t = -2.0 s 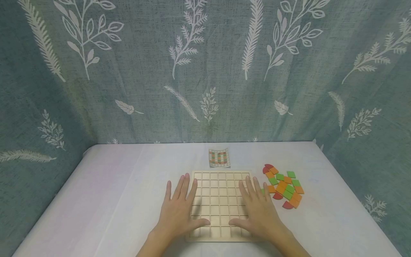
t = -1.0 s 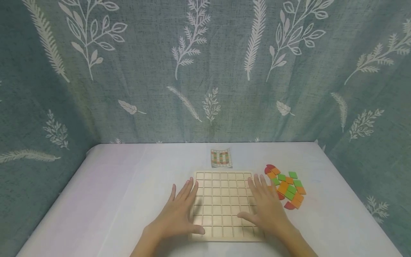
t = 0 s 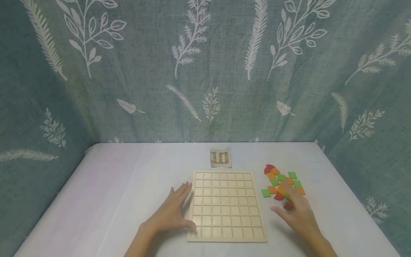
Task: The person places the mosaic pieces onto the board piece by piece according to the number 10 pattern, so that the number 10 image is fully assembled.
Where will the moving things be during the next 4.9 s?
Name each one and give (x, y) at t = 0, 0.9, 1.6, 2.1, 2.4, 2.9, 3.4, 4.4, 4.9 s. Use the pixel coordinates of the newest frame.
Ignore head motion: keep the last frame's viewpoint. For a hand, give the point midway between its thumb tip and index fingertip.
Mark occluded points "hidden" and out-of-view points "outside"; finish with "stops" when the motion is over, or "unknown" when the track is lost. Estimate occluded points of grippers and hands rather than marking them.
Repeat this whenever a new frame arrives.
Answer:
orange square tile: (296, 204) (296, 204) (295, 203) (295, 203) (297, 206) (296, 206) (282, 201) (253, 195) (240, 192)
right hand: (270, 194) (284, 198) (289, 202) (290, 204) (291, 206) (289, 205) (276, 201) (248, 195) (234, 191)

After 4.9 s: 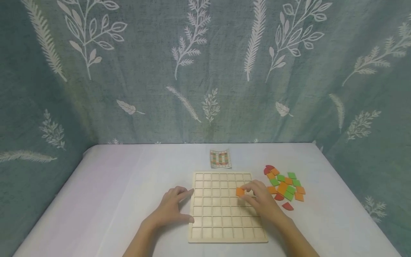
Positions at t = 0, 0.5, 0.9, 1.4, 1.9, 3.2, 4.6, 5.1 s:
orange square tile: (240, 192) (229, 191) (217, 189) (205, 189) (200, 186) stops
right hand: (235, 192) (223, 190) (211, 190) (199, 188) (194, 185) (215, 182) (262, 192) (260, 193)

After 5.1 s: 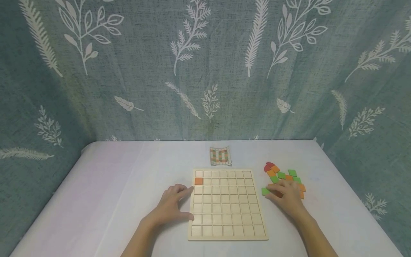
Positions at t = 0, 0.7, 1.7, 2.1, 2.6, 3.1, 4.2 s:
green square tile: (265, 191) (263, 187) (231, 187) (216, 186) (211, 184) (207, 181) (207, 181)
right hand: (261, 191) (257, 186) (225, 187) (211, 185) (205, 184) (203, 179) (221, 184)

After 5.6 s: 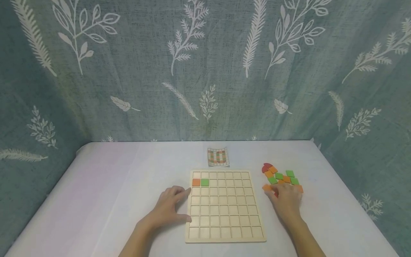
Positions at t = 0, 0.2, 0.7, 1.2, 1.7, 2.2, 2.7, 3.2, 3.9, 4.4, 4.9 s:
orange square tile: (266, 188) (266, 188) (258, 187) (244, 190) (228, 194) (217, 197) (208, 195) (204, 190) stops
right hand: (263, 187) (262, 187) (252, 187) (238, 190) (222, 194) (212, 196) (202, 195) (200, 189) (213, 188) (233, 190) (260, 188)

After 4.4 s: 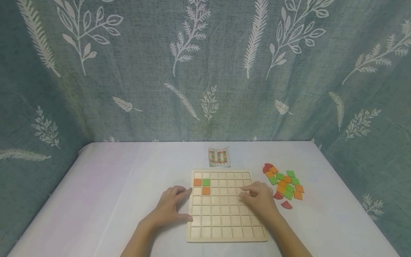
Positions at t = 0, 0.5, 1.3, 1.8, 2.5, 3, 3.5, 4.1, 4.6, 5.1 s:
green square tile: (289, 195) (289, 195) (289, 195) (289, 195) (289, 195) (289, 195) (289, 194) (268, 193) (245, 193) (221, 197)
right hand: (234, 190) (261, 188) (295, 195) (295, 196) (291, 196) (284, 196) (283, 194) (263, 194) (240, 194) (217, 196)

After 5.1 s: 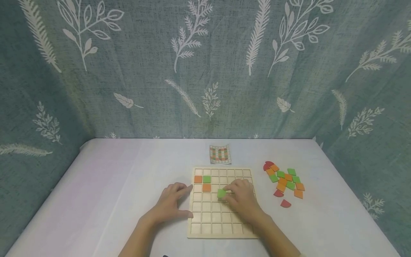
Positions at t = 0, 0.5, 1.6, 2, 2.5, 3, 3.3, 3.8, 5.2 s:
green square tile: (222, 194) (210, 197) (207, 196) stops
orange square tile: (299, 193) (299, 193) (299, 193) (299, 193) (299, 193) (298, 193) (298, 195) (287, 194) (225, 198)
right hand: (217, 193) (206, 197) (232, 188) (254, 188) (287, 192) (293, 193) (292, 195) (281, 195) (220, 198)

